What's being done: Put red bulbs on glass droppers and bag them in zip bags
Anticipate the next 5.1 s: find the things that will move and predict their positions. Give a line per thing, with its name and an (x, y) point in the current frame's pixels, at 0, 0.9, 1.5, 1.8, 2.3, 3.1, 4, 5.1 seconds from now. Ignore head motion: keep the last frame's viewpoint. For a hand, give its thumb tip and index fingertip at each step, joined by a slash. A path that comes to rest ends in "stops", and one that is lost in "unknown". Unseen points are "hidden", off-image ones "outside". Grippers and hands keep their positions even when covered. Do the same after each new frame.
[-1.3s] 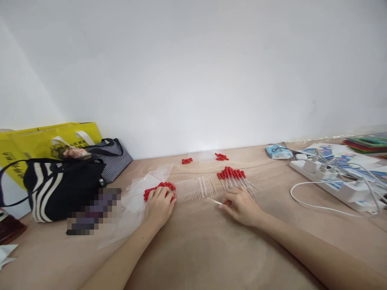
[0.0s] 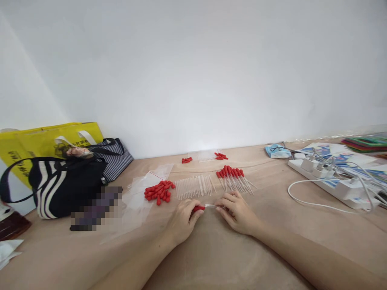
red rubber bulb: (199, 209) (196, 209) (197, 216) (196, 213) (203, 199) (218, 174) stops
glass dropper tube: (213, 206) (209, 210) (209, 214) (208, 211) (214, 203) hidden hidden hidden
glass dropper tube: hidden hidden hidden hidden hidden hidden (210, 183) (212, 210)
left hand: (202, 210)/(202, 211) (201, 208)/(203, 212) (204, 214)/(203, 222) (204, 212)/(204, 218) (199, 211)/(198, 196) (199, 213)/(202, 212) (174, 193)/(172, 191) (199, 214)/(204, 210)
right hand: (219, 209)/(216, 210) (216, 214)/(211, 215) (214, 213)/(210, 217) (210, 211)/(207, 214) (218, 206)/(217, 208) (223, 178)/(226, 180) (214, 184)/(215, 188) (217, 212)/(220, 211)

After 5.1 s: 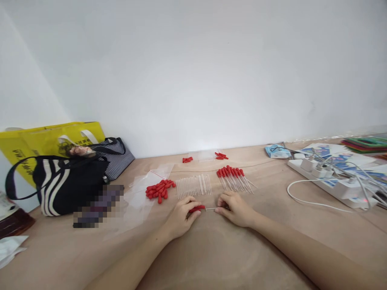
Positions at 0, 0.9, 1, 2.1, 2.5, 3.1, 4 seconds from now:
red rubber bulb: (199, 208) (199, 202) (199, 201) (199, 215) (199, 218) (218, 173) (219, 173)
glass dropper tube: (212, 209) (212, 202) (212, 200) (210, 214) (209, 216) (225, 183) (223, 183)
left hand: (200, 212)/(205, 208) (200, 204)/(203, 199) (199, 203)/(204, 200) (205, 214)/(205, 219) (206, 217)/(205, 222) (193, 208)/(194, 202) (193, 208)/(197, 207)
right hand: (217, 210)/(220, 209) (217, 203)/(212, 205) (218, 203)/(213, 204) (217, 213)/(211, 215) (213, 215)/(208, 219) (230, 186)/(224, 182) (226, 181)/(224, 182)

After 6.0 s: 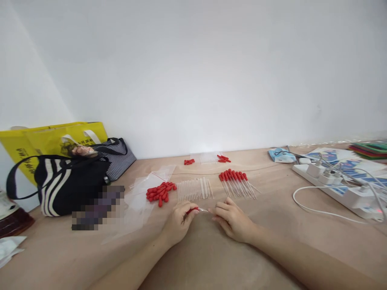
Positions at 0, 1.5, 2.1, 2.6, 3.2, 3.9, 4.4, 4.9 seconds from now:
red rubber bulb: (194, 209) (202, 221) (196, 221) (198, 224) (198, 217) (200, 221) (200, 215) (217, 176)
glass dropper tube: (207, 211) (211, 216) (208, 217) (210, 221) (209, 216) (209, 219) (210, 216) hidden
left hand: (198, 209)/(200, 213) (204, 220)/(207, 227) (205, 220)/(203, 225) (208, 224)/(204, 228) (205, 219)/(204, 218) (204, 220)/(205, 223) (202, 215)/(205, 210) (198, 213)/(200, 214)
right hand: (215, 217)/(209, 217) (222, 209)/(214, 210) (222, 217)/(213, 219) (218, 220)/(221, 227) (216, 219)/(214, 221) (215, 219)/(211, 221) (214, 219)/(215, 222) (219, 185)/(219, 181)

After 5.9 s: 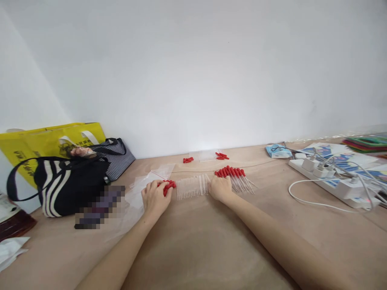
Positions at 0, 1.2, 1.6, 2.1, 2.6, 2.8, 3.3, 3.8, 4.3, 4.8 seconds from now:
red rubber bulb: (166, 189) (200, 207) (198, 203) (198, 203) (200, 212) (201, 213) (200, 217) (201, 201) (217, 173) (217, 173)
glass dropper tube: hidden (212, 205) (212, 203) (210, 204) (210, 211) (210, 211) (210, 215) (213, 205) hidden hidden
left hand: (171, 188)/(171, 185) (202, 207)/(204, 209) (201, 204)/(201, 205) (201, 204)/(203, 204) (204, 212)/(204, 217) (204, 213)/(204, 218) (206, 216)/(205, 222) (197, 208)/(199, 199) (200, 214)/(199, 216) (200, 214)/(200, 216)
right hand: (211, 184)/(213, 187) (221, 206)/(220, 208) (221, 205)/(219, 208) (217, 209)/(214, 210) (217, 212)/(213, 212) (217, 211)/(214, 214) (215, 213)/(214, 219) (218, 208)/(215, 208) (220, 179)/(221, 179) (217, 180)/(218, 181)

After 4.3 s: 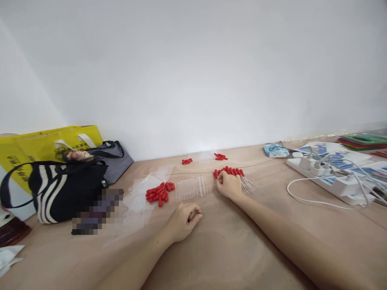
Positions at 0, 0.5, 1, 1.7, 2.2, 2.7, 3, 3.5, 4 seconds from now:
red rubber bulb: hidden hidden (165, 195) (182, 205) (199, 209) (198, 207) (198, 205) (202, 215) (204, 218)
glass dropper tube: hidden hidden hidden (211, 178) (213, 203) (211, 206) (209, 207) (210, 213) (210, 216)
left hand: (200, 216)/(199, 217) (200, 216)/(200, 217) (166, 199)/(164, 201) (180, 209)/(183, 201) (202, 211)/(204, 212) (202, 209)/(204, 209) (201, 206)/(204, 207) (205, 214)/(206, 218) (208, 218)/(209, 221)
right hand: (220, 180)/(220, 180) (216, 181)/(217, 182) (206, 184)/(210, 186) (213, 181)/(215, 181) (220, 206)/(215, 206) (217, 210)/(214, 212) (216, 212)/(211, 211) (222, 211)/(212, 213) (216, 216)/(212, 219)

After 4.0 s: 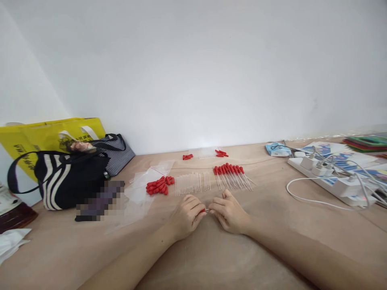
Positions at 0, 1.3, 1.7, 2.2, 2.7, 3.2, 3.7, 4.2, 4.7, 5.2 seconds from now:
red rubber bulb: (201, 212) (212, 171) stops
glass dropper tube: (208, 210) hidden hidden hidden hidden (217, 183) stops
red rubber bulb: hidden hidden hidden hidden hidden (195, 205) (198, 206) (198, 201) (199, 209) (201, 214)
glass dropper tube: hidden hidden hidden hidden (214, 181) (219, 197) (215, 202) (211, 204) (212, 208) (211, 213)
left hand: (206, 212)/(206, 215) (198, 210)/(201, 200) (200, 211)/(202, 208) (170, 192)/(165, 193) (168, 190)/(162, 197) (192, 204)/(189, 208) (200, 206)/(203, 207) (202, 203)/(204, 206) (204, 208)/(204, 214) (208, 215)/(207, 218)
right hand: (214, 210)/(209, 213) (215, 176)/(214, 175) (213, 177)/(213, 177) (208, 180)/(212, 182) (215, 182)/(219, 185) (225, 200)/(229, 202) (222, 205)/(219, 206) (218, 208)/(213, 208) (221, 207)/(215, 210) (217, 212)/(217, 219)

